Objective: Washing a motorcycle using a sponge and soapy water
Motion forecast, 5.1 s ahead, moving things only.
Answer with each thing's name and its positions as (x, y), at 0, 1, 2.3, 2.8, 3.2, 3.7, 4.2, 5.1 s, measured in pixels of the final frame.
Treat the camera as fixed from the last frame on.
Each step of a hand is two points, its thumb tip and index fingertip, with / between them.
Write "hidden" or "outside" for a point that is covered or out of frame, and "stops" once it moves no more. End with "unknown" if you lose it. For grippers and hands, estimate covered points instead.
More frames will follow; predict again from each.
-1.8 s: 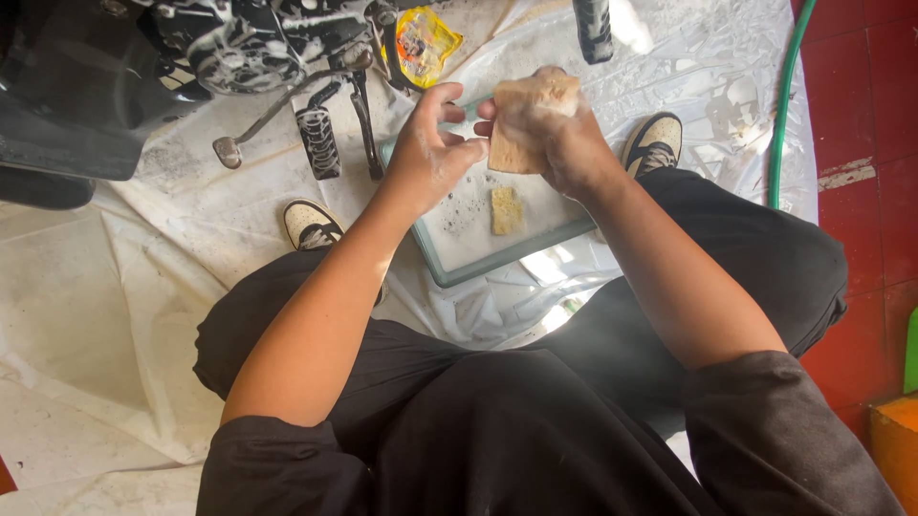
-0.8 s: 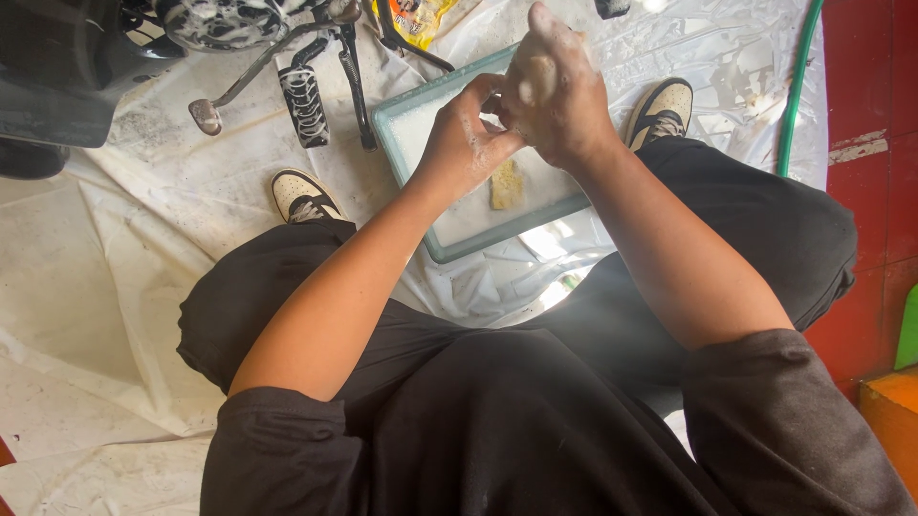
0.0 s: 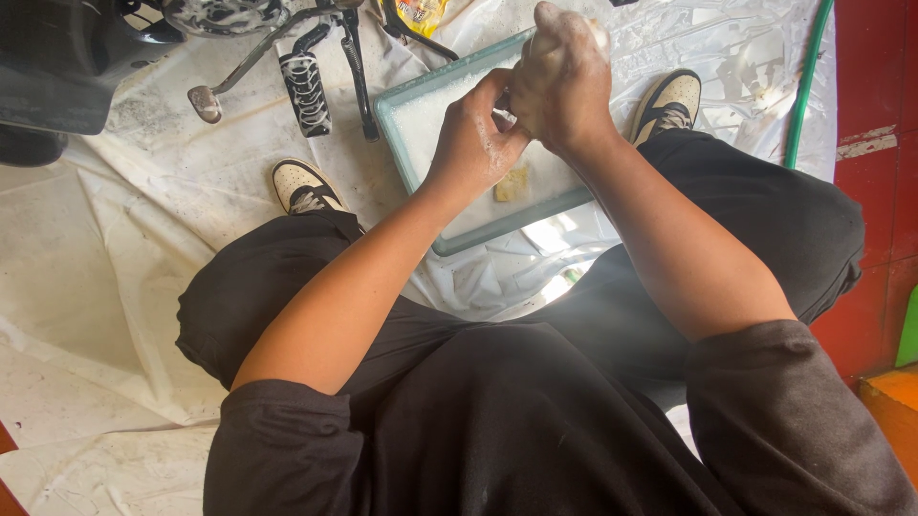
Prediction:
yellow sponge: (511, 182) (500, 182) (494, 64) (508, 68) (515, 62) (511, 60) (510, 50) (509, 31)
left hand: (534, 128)/(525, 95) (445, 173)/(443, 158) (516, 103)/(490, 57) (525, 71)/(519, 58) (526, 68)/(525, 58) (531, 73)/(520, 71) (524, 79)/(521, 72) (523, 76)/(512, 54)
right hand: (551, 19)/(563, 65) (508, 204)/(492, 153) (503, 95)/(482, 8) (511, 13)/(508, 36) (539, 3)/(525, 18) outside/(527, 35) outside/(508, 16) (498, 9)/(495, 7)

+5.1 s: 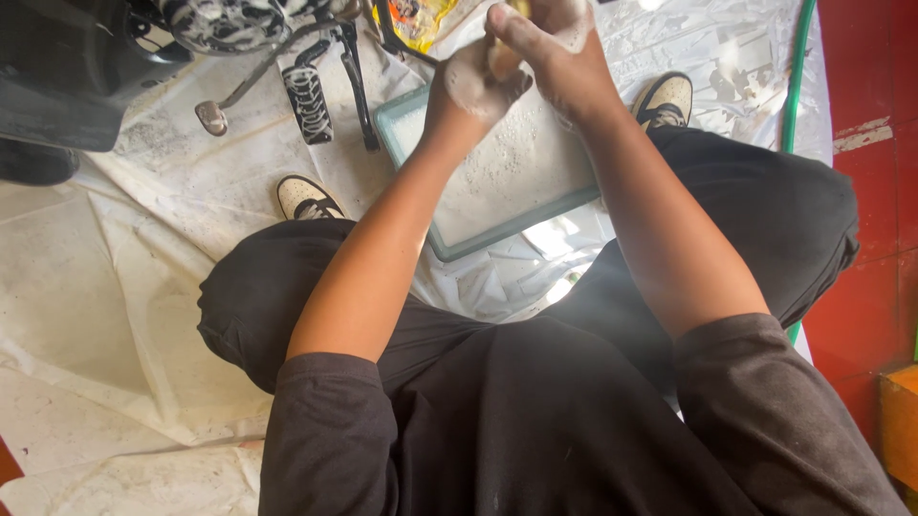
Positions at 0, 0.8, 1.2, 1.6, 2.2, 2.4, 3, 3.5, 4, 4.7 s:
tan-orange sponge: hidden (507, 170) (482, 156) stops
yellow sponge: (506, 43) (505, 139) (483, 111) (483, 111) (484, 110) (492, 106) (481, 108) (481, 109) (483, 86) (520, 42)
left hand: (520, 85)/(508, 65) (459, 171)/(449, 156) (463, 188)/(451, 170) (456, 188)/(450, 159) (458, 197)/(447, 176) (460, 203)/(438, 173) (456, 189)/(452, 185) (457, 166)/(443, 147) (468, 93)/(466, 72) (452, 70)/(457, 49)
right hand: (496, 21)/(493, 21) (493, 148)/(507, 120) (493, 172)/(509, 118) (490, 176)/(503, 134) (488, 166)/(481, 127) (491, 157)/(493, 131) (500, 163)/(489, 143) (485, 133)/(486, 126) (504, 61)/(488, 55) (553, 6)/(505, 38)

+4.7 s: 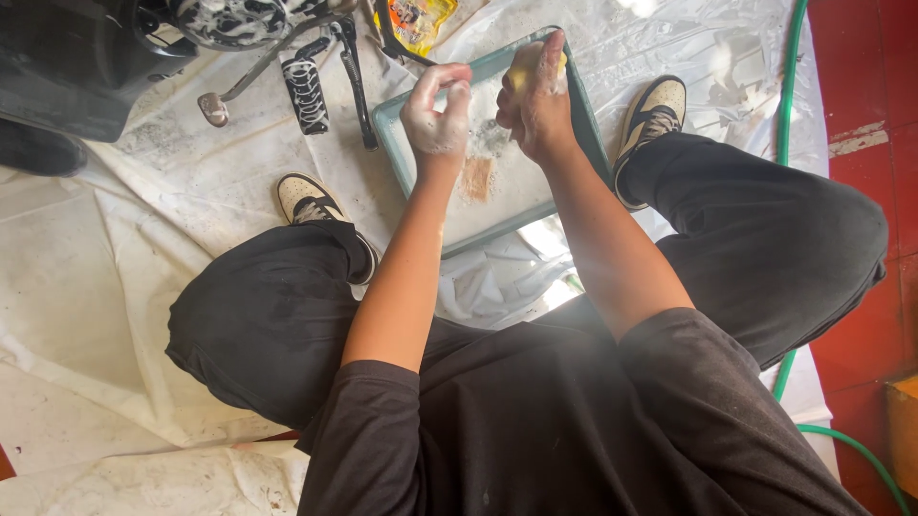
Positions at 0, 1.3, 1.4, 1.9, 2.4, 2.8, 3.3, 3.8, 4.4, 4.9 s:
yellow sponge: (536, 72) (512, 143) (513, 142) (517, 138) (516, 105) (517, 154) (465, 139) outside outside outside
left hand: (462, 91)/(468, 71) (482, 222)/(481, 182) (481, 222)/(481, 183) (473, 169)/(466, 141) (392, 119)/(383, 84) (374, 133)/(364, 102) (335, 102)/(320, 84) (317, 27)/(319, 41) outside outside
right hand: (567, 36)/(516, 62) (507, 193)/(509, 148) (513, 192)/(513, 154) (533, 136)/(536, 122) (558, 76)/(520, 67) (534, 109)/(519, 120) (476, 97)/(468, 114) (413, 2)/outside outside outside

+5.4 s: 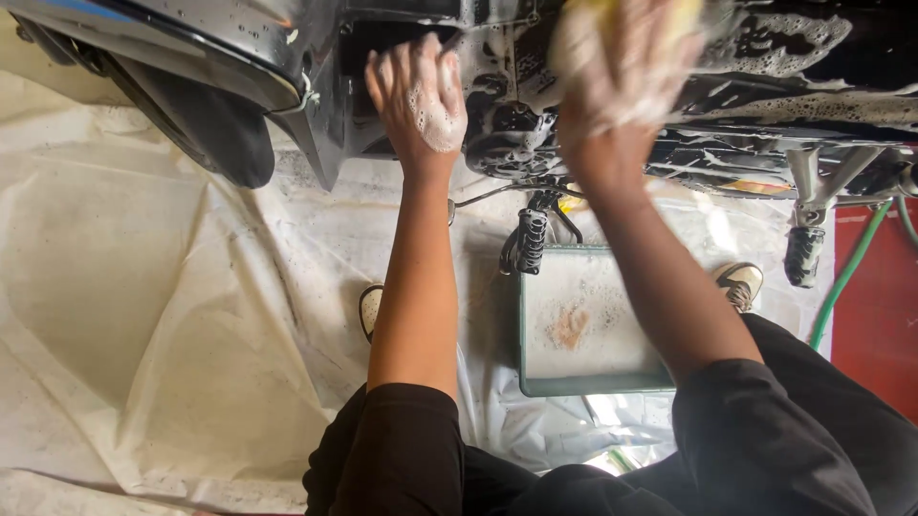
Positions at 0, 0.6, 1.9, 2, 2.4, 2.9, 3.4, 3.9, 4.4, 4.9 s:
yellow sponge: (624, 22) (494, 122) (584, 175) (642, 157) (641, 148) (593, 139) (599, 148) (598, 145) (597, 146) (602, 154)
left hand: (446, 52)/(433, 37) (445, 58)/(432, 44) (539, 184)/(479, 158) (541, 207)/(488, 179) (547, 210)/(526, 226) (547, 212)/(526, 223) (543, 215)/(525, 226) (543, 215)/(524, 226) (539, 217)/(522, 227) (549, 206)/(515, 229)
right hand: (575, 54)/outside (489, 167)/(463, 145) (595, 192)/(581, 181) (641, 171)/(642, 166) (648, 148)/(661, 142) (620, 136)/(640, 136) (627, 138)/(634, 150) (629, 141)/(650, 135) (628, 143)/(640, 147) (623, 149)/(635, 153)

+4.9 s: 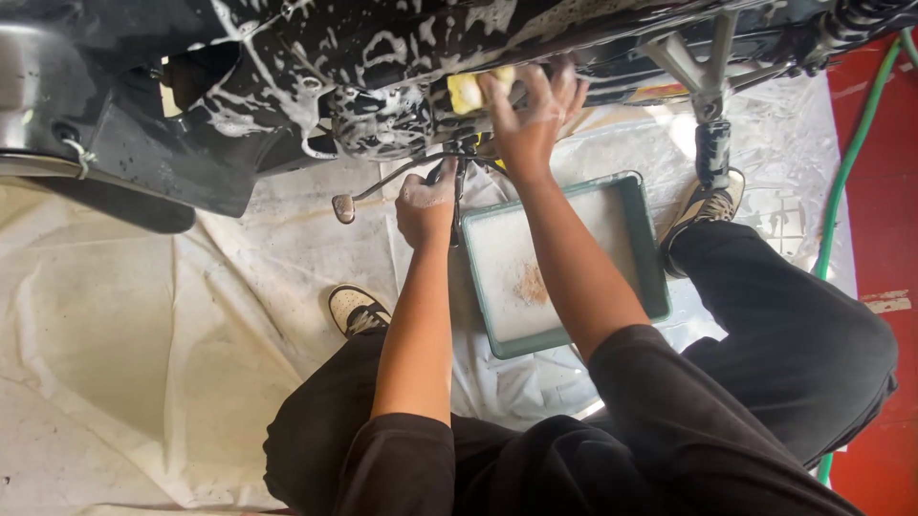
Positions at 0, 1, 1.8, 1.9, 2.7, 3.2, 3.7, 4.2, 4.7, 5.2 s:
yellow sponge: (476, 90) (469, 82) (443, 97) (439, 97) (448, 98) (488, 83) (466, 95) (480, 116) (537, 142) (546, 264)
left hand: (453, 160)/(434, 193) (453, 157)/(434, 190) (449, 159)/(431, 191) (447, 159)/(429, 190) (443, 163)/(427, 189) (441, 162)/(427, 187) (445, 160)/(431, 189) (442, 159)/(430, 183) (439, 163)/(426, 182) (506, 257)/(500, 243)
right hand: (494, 78)/(514, 78) (491, 68)/(527, 66) (460, 99)/(463, 82) (450, 115)/(448, 90) (456, 120)/(447, 80) (490, 98)/(486, 80) (465, 125)/(467, 133) (478, 132)/(476, 136) (543, 142)/(549, 135) (550, 255)/(554, 249)

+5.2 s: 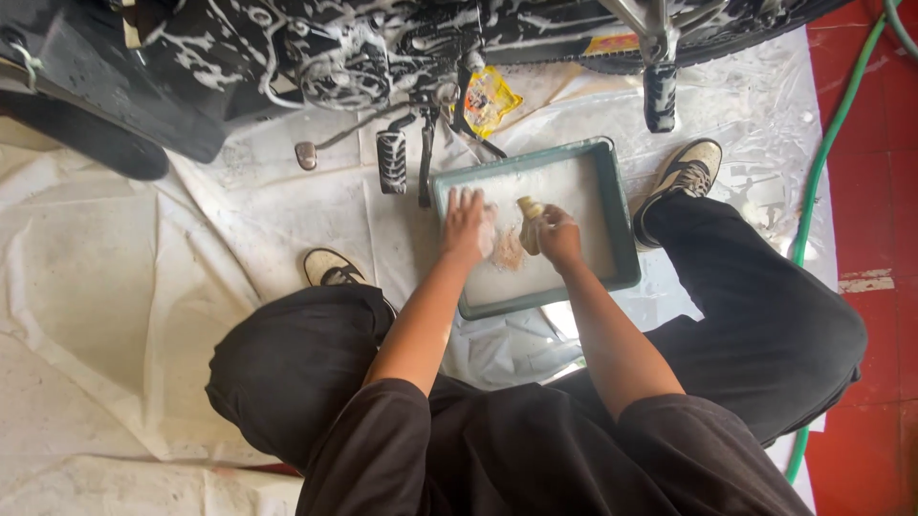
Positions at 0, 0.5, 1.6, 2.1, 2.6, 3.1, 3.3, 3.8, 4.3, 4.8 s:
yellow sponge: (532, 224) (529, 248) (531, 177) (567, 32) (530, 16) (541, 15) (510, 23) (560, 3) (523, 42) (534, 31)
left hand: (488, 215)/(484, 202) (496, 278)/(482, 253) (512, 205)/(511, 170) (457, 124)/(453, 79) (476, 74)/(477, 42) (469, 75)/(467, 14) (467, 75)/(463, 19) (467, 84)/(470, 45) (463, 100)/(479, 52) (452, 95)/(480, 40)
right hand: (536, 214)/(541, 209) (534, 254)/(533, 251) (574, 166)/(551, 156) (568, 59)/(575, 30) (525, 30)/(525, 23) (527, 9)/(538, 4) (512, 24)/(512, 7) (525, 30)/(547, 10) (513, 62)/(523, 54) (528, 43)/(536, 38)

